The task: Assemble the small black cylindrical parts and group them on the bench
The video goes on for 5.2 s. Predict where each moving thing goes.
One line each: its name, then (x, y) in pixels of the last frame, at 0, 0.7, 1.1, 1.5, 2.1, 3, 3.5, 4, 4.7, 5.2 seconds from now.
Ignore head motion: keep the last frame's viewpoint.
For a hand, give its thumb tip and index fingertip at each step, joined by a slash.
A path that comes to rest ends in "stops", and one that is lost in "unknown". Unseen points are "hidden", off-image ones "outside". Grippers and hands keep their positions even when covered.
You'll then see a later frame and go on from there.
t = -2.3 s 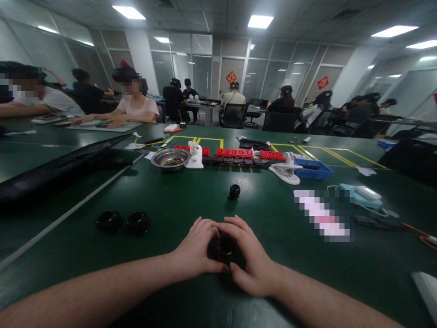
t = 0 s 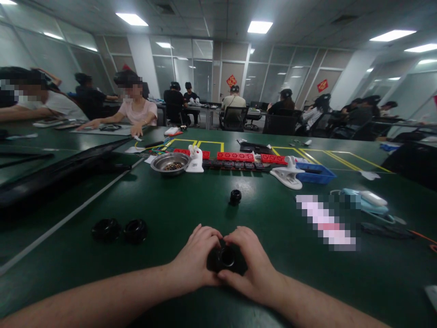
left hand: (224, 283)/(221, 254) (224, 281)/(224, 250) (224, 280)/(224, 250) (224, 279)/(223, 251) (227, 279)/(226, 248) (223, 278)/(216, 254) (224, 279)/(226, 247) (222, 276)/(223, 248) stops
right hand: (225, 274)/(225, 244) (233, 274)/(223, 242) (231, 272)/(223, 246) (230, 272)/(224, 244) (233, 277)/(223, 242) (218, 272)/(221, 242) (223, 271)/(223, 242) (222, 269)/(221, 241) (217, 275)/(222, 230) (216, 277)/(219, 235)

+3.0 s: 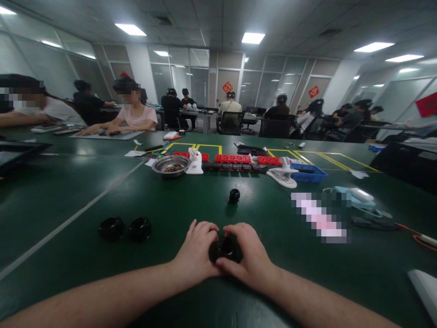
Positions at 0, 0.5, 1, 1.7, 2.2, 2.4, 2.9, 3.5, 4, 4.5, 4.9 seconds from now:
left hand: (225, 270)/(218, 249) (226, 271)/(227, 242) (224, 268)/(225, 243) (223, 269)/(223, 244) (221, 267)/(223, 243) (222, 267)/(223, 243) (222, 266)/(224, 241) (221, 265)/(224, 242) (220, 263)/(225, 238) (220, 263)/(225, 236) (222, 266)/(226, 242)
right hand: (221, 262)/(222, 235) (225, 261)/(224, 234) (224, 259)/(222, 234) (220, 266)/(223, 224) (219, 267)/(221, 229) (220, 261)/(221, 231) (225, 260)/(221, 232) (230, 260)/(222, 232) (227, 260)/(221, 231) (225, 258)/(219, 229) (220, 258)/(223, 227)

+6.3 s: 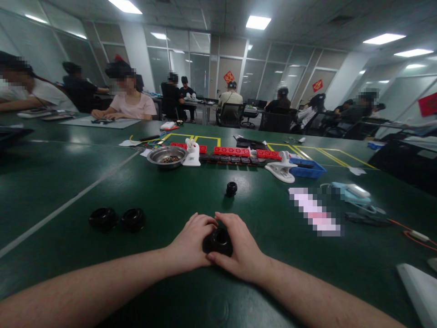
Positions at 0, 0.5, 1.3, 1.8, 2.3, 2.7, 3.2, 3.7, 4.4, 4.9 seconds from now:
right hand: (214, 256)/(216, 216) (215, 253)/(218, 216) (224, 253)/(218, 220) (221, 253)/(219, 220) (220, 249)/(220, 224) (227, 248)/(220, 224) (224, 253)/(219, 223) (223, 254)/(216, 223) (214, 254)/(217, 220) (215, 255)/(219, 219)

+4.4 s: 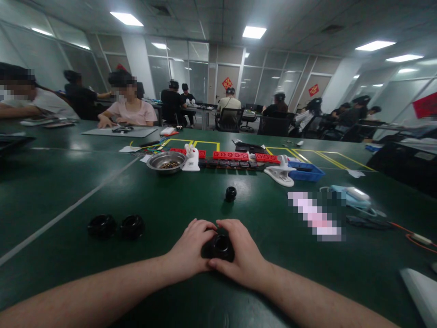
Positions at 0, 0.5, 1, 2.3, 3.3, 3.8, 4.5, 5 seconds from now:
black cylindrical part: (218, 247) (218, 246) (218, 246) (218, 245) (219, 245) (219, 245) (217, 245) (187, 274)
left hand: (216, 264)/(220, 240) (216, 263)/(220, 240) (215, 263)/(220, 240) (219, 264)/(220, 241) (219, 264)/(220, 242) (220, 263)/(220, 242) (218, 261)/(221, 239) (192, 290)/(191, 260)
right hand: (213, 262)/(216, 226) (214, 262)/(218, 225) (218, 257)/(220, 223) (219, 258)/(220, 222) (220, 254)/(223, 223) (221, 254)/(223, 222) (224, 255)/(219, 228) (229, 242)/(228, 218)

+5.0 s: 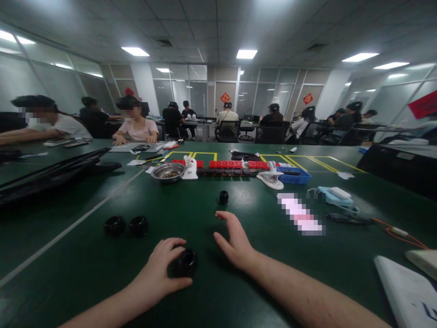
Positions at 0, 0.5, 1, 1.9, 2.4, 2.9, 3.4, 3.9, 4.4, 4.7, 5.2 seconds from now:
black cylindrical part: (184, 263) (78, 273) (90, 253) stops
black cylindrical part: (223, 197) (223, 197) (223, 197) (226, 208) (219, 230) stops
left hand: (188, 276)/(188, 253) (89, 273)/(74, 266) (103, 254)/(86, 250) (219, 240)/(212, 220) (217, 240)/(221, 228) stops
right hand: (217, 234)/(217, 214) (214, 235)/(213, 217) (214, 234)/(214, 215) (222, 213)/(219, 203) (218, 236)/(216, 216) (220, 237)/(217, 222) (224, 237)/(217, 219) (222, 235)/(217, 219) (223, 235)/(218, 218) (221, 235)/(220, 216) (220, 236)/(220, 215)

